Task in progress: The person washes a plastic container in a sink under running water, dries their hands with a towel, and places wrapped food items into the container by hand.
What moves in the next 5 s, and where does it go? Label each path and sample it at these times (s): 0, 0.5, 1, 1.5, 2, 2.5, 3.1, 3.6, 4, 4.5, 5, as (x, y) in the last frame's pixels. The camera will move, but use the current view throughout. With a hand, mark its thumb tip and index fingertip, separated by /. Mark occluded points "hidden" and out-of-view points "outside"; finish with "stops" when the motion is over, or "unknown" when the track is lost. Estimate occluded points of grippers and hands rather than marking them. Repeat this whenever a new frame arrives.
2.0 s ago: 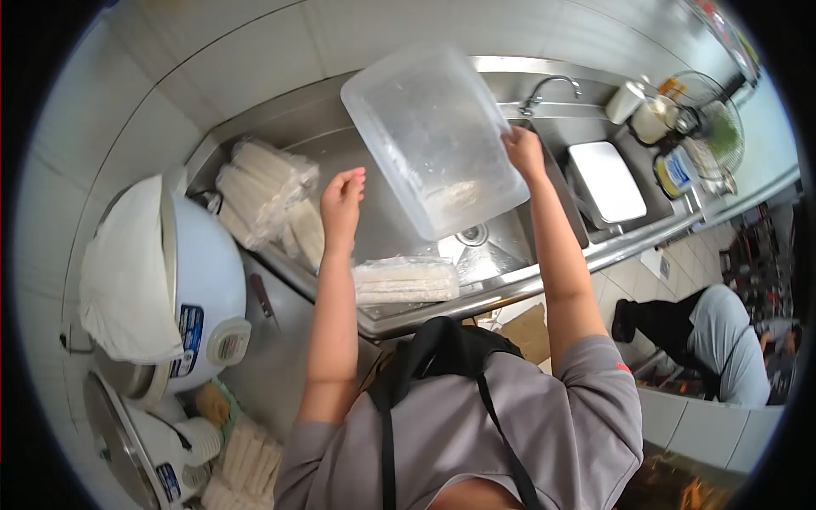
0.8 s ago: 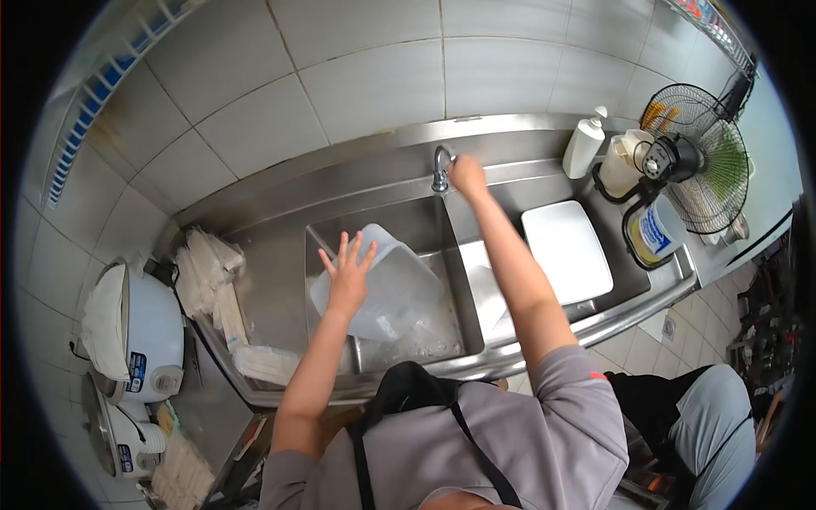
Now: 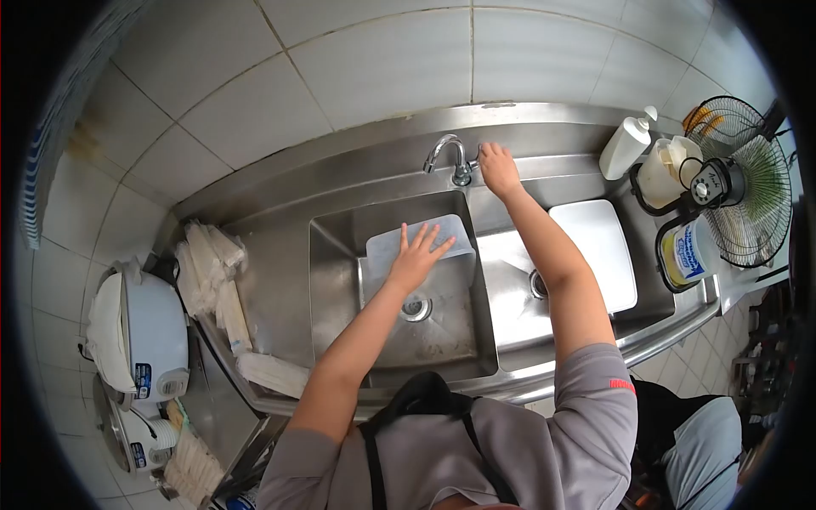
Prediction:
clear plastic container: (421, 270) (416, 295) (418, 303) (407, 298) (406, 296) (401, 293) (430, 267) (426, 264) (433, 268) (438, 260) (446, 256)
left hand: (424, 254)/(453, 238) (408, 268)/(427, 246) (392, 239)/(392, 236) (365, 238)/(363, 235) (362, 237)/(361, 235) (385, 228)/(398, 212) (412, 202)/(429, 194) (436, 195)/(442, 189) (442, 197)/(434, 192) (424, 222)/(417, 216) (412, 222)/(405, 220)
right hand: (478, 164)/(480, 160) (463, 169)/(469, 169) (410, 217)/(404, 220) (410, 224)/(405, 224) (405, 223)/(399, 220) (421, 236)/(418, 222) (472, 265)/(499, 238) (458, 253)/(455, 218) (473, 238)/(469, 214) (499, 238)/(492, 210) (510, 246)/(499, 211)

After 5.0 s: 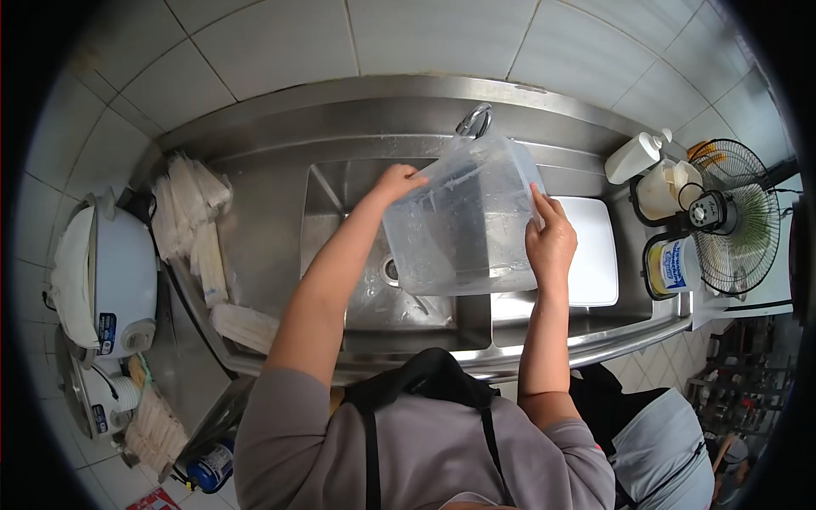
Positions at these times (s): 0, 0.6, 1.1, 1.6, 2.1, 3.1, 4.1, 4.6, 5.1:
clear plastic container: (464, 221) (465, 224) (449, 227) (447, 221) (401, 227) (401, 242) (386, 254) (385, 245) (414, 261)
left hand: (427, 182)/(418, 178) (417, 207)/(416, 202) (413, 200)/(415, 198) (365, 226)/(359, 232) (310, 217)/(296, 217) (354, 220)/(351, 214) (346, 262)/(346, 267) (329, 230)/(324, 232) (421, 205)/(430, 189)
right hand: (540, 221)/(536, 186) (539, 232)/(543, 202) (525, 230)/(533, 205) (527, 228)/(534, 204) (492, 230)/(494, 212) (418, 183)/(411, 179) (424, 165)/(424, 167) (425, 163)/(418, 164) (435, 199)/(427, 191)

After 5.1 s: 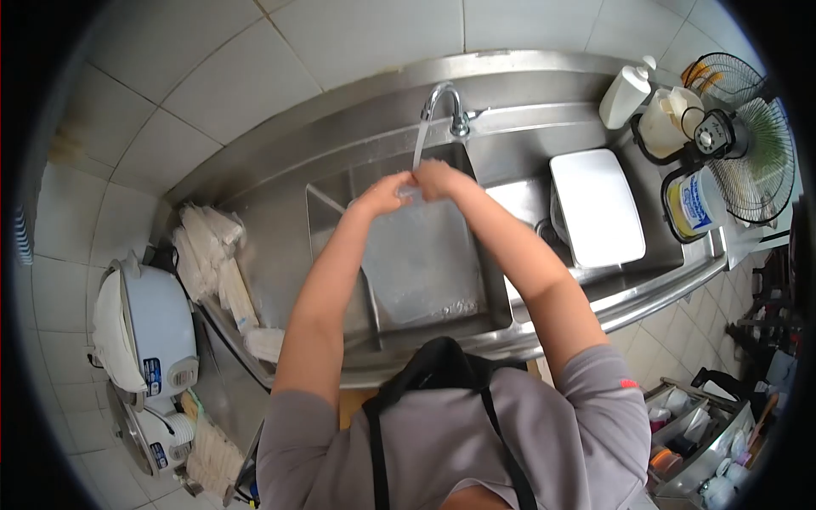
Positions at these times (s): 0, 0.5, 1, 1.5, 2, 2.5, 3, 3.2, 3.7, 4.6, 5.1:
clear plastic container: (418, 255) (414, 245) (420, 237) (390, 240) (406, 233) (422, 226) (426, 221) (423, 225) (397, 252) (403, 220) (409, 175)
left hand: (411, 199)/(417, 182) (410, 166)/(407, 155) (399, 149)/(391, 149) (350, 229)/(363, 233) (339, 224)/(354, 242) (373, 200)/(384, 214) (418, 195)/(423, 199) (412, 210)/(415, 209) (361, 240)/(362, 238) (381, 222)/(397, 223) (383, 253)/(383, 251)
right hand: (424, 190)/(415, 184) (462, 191)/(456, 186) (453, 191)/(451, 184) (421, 162)/(422, 167) (398, 193)/(396, 192) (413, 162)/(406, 159) (416, 154)/(415, 156) (454, 135)/(455, 137) (466, 99)/(466, 94) (479, 195)/(451, 168) (574, 172)/(575, 149)

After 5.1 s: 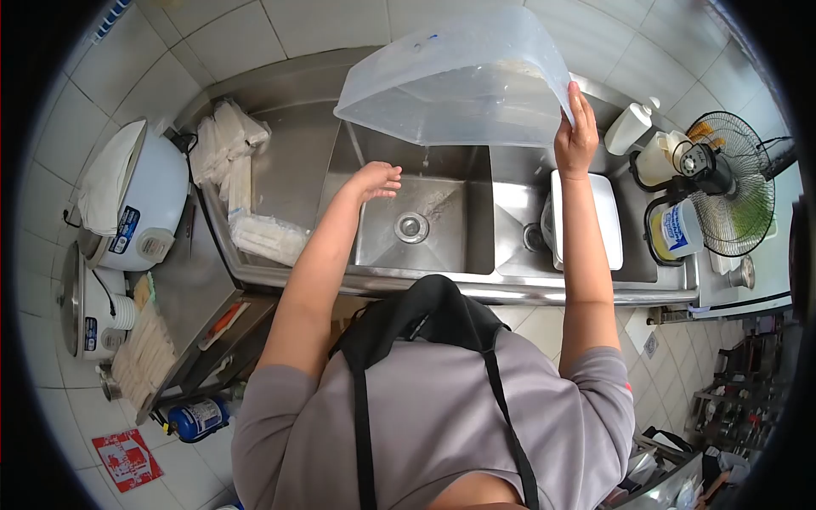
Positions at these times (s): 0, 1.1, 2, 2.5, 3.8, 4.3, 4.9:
clear plastic container: (459, 83) (409, 122) (323, 118) stops
white towel: (107, 178) (107, 178) (107, 178) (107, 178) (471, 270) (531, 280) (535, 257)
left hand: (401, 168)/(399, 172) (361, 178)/(348, 178) (363, 181)/(358, 175) (185, 151)/(168, 142) (508, 239)/(522, 227) (603, 237)/(612, 213) (567, 278)/(576, 271)
right hand: (571, 111)/(572, 83) (488, 127)/(493, 119) (395, 103)/(403, 99) (456, 159)/(461, 146) (489, 238)/(490, 221) (545, 266)/(557, 240) (533, 247)/(539, 239)

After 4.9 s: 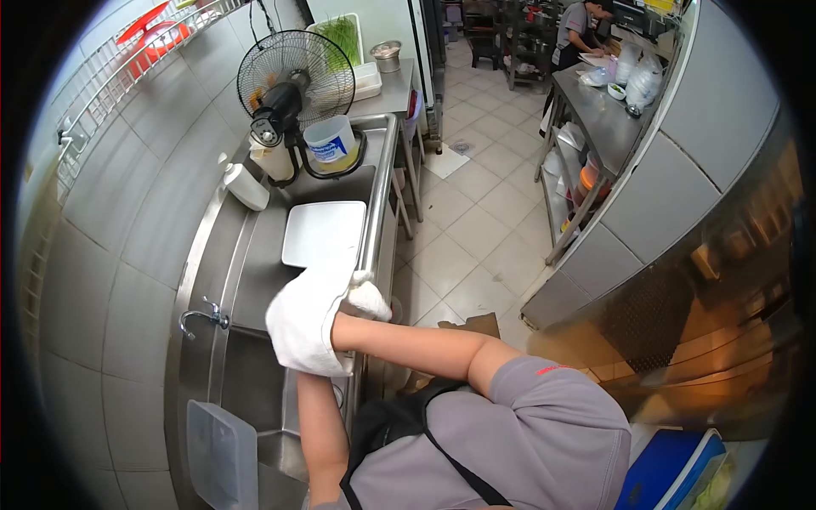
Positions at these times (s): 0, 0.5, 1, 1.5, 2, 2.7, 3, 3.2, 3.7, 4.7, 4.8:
white towel: (312, 319) (357, 306) (356, 309) (326, 311) (248, 439) hidden hidden hidden hidden hidden hidden
left hand: (312, 304)/(316, 288) (347, 295)/(346, 282) (334, 281)/(311, 257) (280, 286)/(264, 276) outside/(278, 502) unknown
right hand: (291, 331)/(288, 323) (333, 305)/(326, 297) (339, 259)/(327, 250) (277, 301)/(272, 285) (231, 480)/(206, 460) unknown

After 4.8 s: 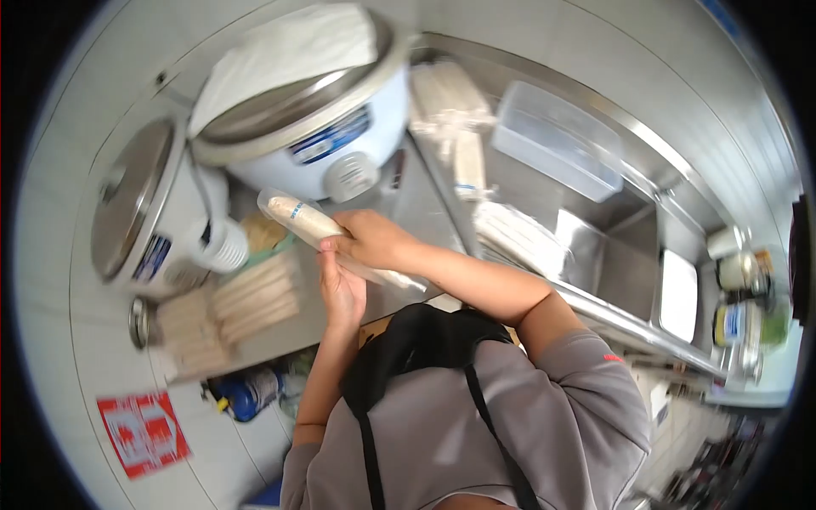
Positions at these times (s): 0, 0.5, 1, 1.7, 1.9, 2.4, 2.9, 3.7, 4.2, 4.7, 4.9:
plastic-wrapped pack of rolls: (334, 237) (571, 121) (541, 142) (535, 167) stops
plastic-wrapped pack of rolls: (252, 280) (252, 280) (252, 280) (252, 280) (252, 280) (252, 280) (249, 288) (241, 288) (355, 219) (548, 116) (539, 131)
left hand: (324, 246)/(338, 226) (508, 165)/(496, 153) (519, 136)/(517, 130) (522, 145)/(518, 132) (505, 172)/(503, 152) (270, 330)/(264, 322) (249, 316)/(242, 310) (231, 303)/(226, 288) (337, 233)/(334, 213) (548, 104)/(546, 101) (540, 114)/(537, 113)
right hand: (326, 243)/(334, 229) (563, 117)/(557, 103) (523, 140)/(514, 141) (507, 150)/(497, 136) (527, 108)/(525, 95) (261, 276)/(256, 272) (254, 264)/(257, 258) (250, 304)/(246, 287) (377, 218)/(348, 199) (565, 123)/(559, 103) (554, 130)/(548, 117)

